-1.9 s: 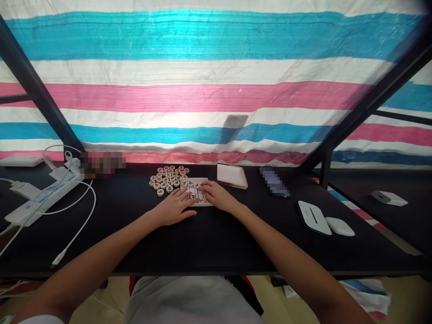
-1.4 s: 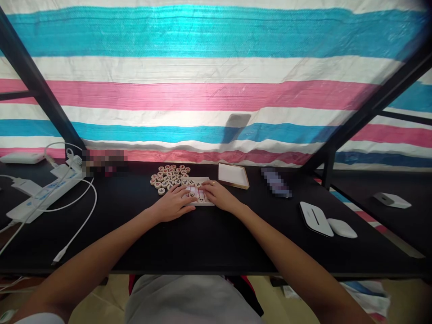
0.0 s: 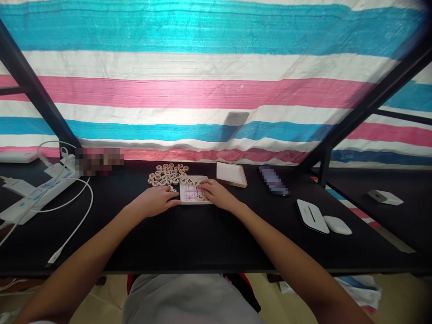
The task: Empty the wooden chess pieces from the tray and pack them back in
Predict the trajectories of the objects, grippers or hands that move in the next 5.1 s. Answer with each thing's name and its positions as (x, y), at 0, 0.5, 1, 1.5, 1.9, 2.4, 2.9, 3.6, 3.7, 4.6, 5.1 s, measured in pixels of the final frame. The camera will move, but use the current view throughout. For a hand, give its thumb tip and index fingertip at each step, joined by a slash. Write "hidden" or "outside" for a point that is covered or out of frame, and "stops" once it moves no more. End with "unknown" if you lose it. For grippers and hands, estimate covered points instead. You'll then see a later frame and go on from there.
round wooden chess piece: hidden hidden hidden (200, 196) (192, 194) (190, 195) (189, 196) (175, 192) (173, 192) (173, 190) hidden
left hand: (181, 202)/(179, 197) (178, 202)/(176, 201) (176, 204)/(170, 210) (180, 199)/(176, 204) (188, 203)/(189, 200) (190, 205)/(185, 207) (192, 211)/(195, 203) (179, 198)/(181, 196) (177, 203)/(179, 201) (173, 204)/(171, 206) (174, 199)/(169, 202)
right hand: (203, 190)/(195, 189) (203, 190)/(196, 189) (207, 190)/(196, 188) (209, 195)/(198, 201) (205, 193)/(190, 191) (203, 186)/(200, 185) (204, 188)/(199, 187) stops

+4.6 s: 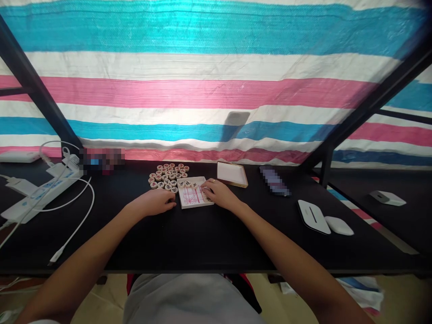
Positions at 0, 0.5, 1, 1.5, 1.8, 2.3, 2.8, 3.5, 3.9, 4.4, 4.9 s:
left hand: (174, 204)/(171, 206) (175, 199)/(170, 202) (188, 205)/(187, 204) (192, 212)/(191, 207) (191, 208)/(189, 207) (189, 206)/(188, 207) (189, 206)/(188, 208) (191, 211)/(194, 204) (192, 215)/(197, 204) (196, 217)/(200, 206) (197, 217)/(201, 205)
right hand: (204, 189)/(199, 188) (204, 189)/(199, 188) (203, 189)/(199, 188) (204, 189)/(199, 188) (204, 189)/(199, 188) (208, 187)/(204, 190) (207, 192)/(204, 192) (203, 197)/(198, 200) (199, 199)/(197, 199) (199, 194)/(196, 192) (201, 190)/(198, 191)

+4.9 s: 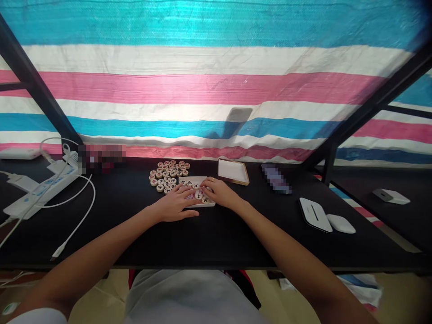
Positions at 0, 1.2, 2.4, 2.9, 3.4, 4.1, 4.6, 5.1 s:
round wooden chess piece: (198, 195) (193, 191) hidden hidden (174, 195) (175, 188) (175, 185) hidden
left hand: (198, 214)/(202, 202) (193, 207)/(197, 197) (177, 200)/(180, 195) (176, 203)/(180, 197) (175, 210)/(179, 202) (178, 203)/(178, 197) (178, 201)/(176, 195) (181, 196)/(179, 197)
right hand: (202, 188)/(199, 189) (205, 192)/(198, 194) (205, 189)/(200, 191) (204, 190)/(200, 191) (204, 189)/(200, 192) (205, 189)/(200, 190) (209, 186)/(202, 183) (213, 187)/(199, 181)

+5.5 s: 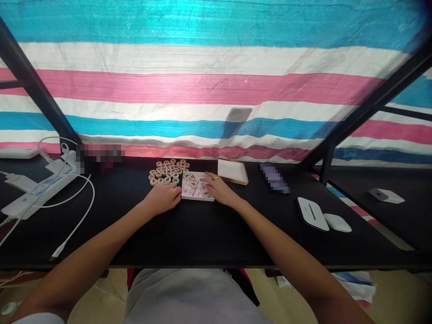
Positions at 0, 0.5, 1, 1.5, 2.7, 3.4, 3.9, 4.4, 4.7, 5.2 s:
left hand: (180, 194)/(176, 196) (186, 201)/(183, 201) (185, 201)/(183, 203) (186, 201)/(184, 203) (187, 208)/(197, 198) (187, 207)/(195, 199) stops
right hand: (207, 184)/(199, 179) (206, 186)/(198, 182) (215, 190)/(204, 195) (214, 193)/(197, 199) (212, 194)/(194, 193) (213, 193)/(195, 196) (213, 194)/(196, 199) (212, 194)/(194, 196) stops

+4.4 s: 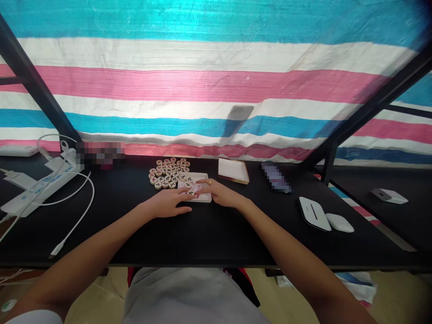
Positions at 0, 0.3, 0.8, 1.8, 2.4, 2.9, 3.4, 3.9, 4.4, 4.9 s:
round wooden chess piece: hidden hidden (188, 183) (189, 183) (184, 181) (180, 184) (176, 188) (173, 191) stops
left hand: (190, 209)/(195, 198) (189, 208)/(195, 198) (188, 207)/(194, 199) (185, 200)/(194, 189) (181, 193)/(189, 185) (176, 193)/(182, 188) (173, 195)/(177, 191) (174, 195)/(175, 191) (172, 196)/(168, 198) (175, 194)/(168, 199)

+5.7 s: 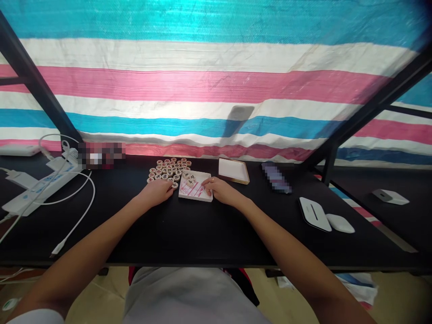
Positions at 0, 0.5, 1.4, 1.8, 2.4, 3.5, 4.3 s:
round wooden chess piece: (192, 179) (192, 179) (192, 188) stops
left hand: (174, 188)/(169, 193) (186, 193)/(186, 190) (192, 205)/(195, 195) stops
right hand: (214, 190)/(210, 198) (215, 192)/(214, 200) (201, 197)/(197, 192) (201, 195)/(197, 192) (206, 190)/(198, 191) stops

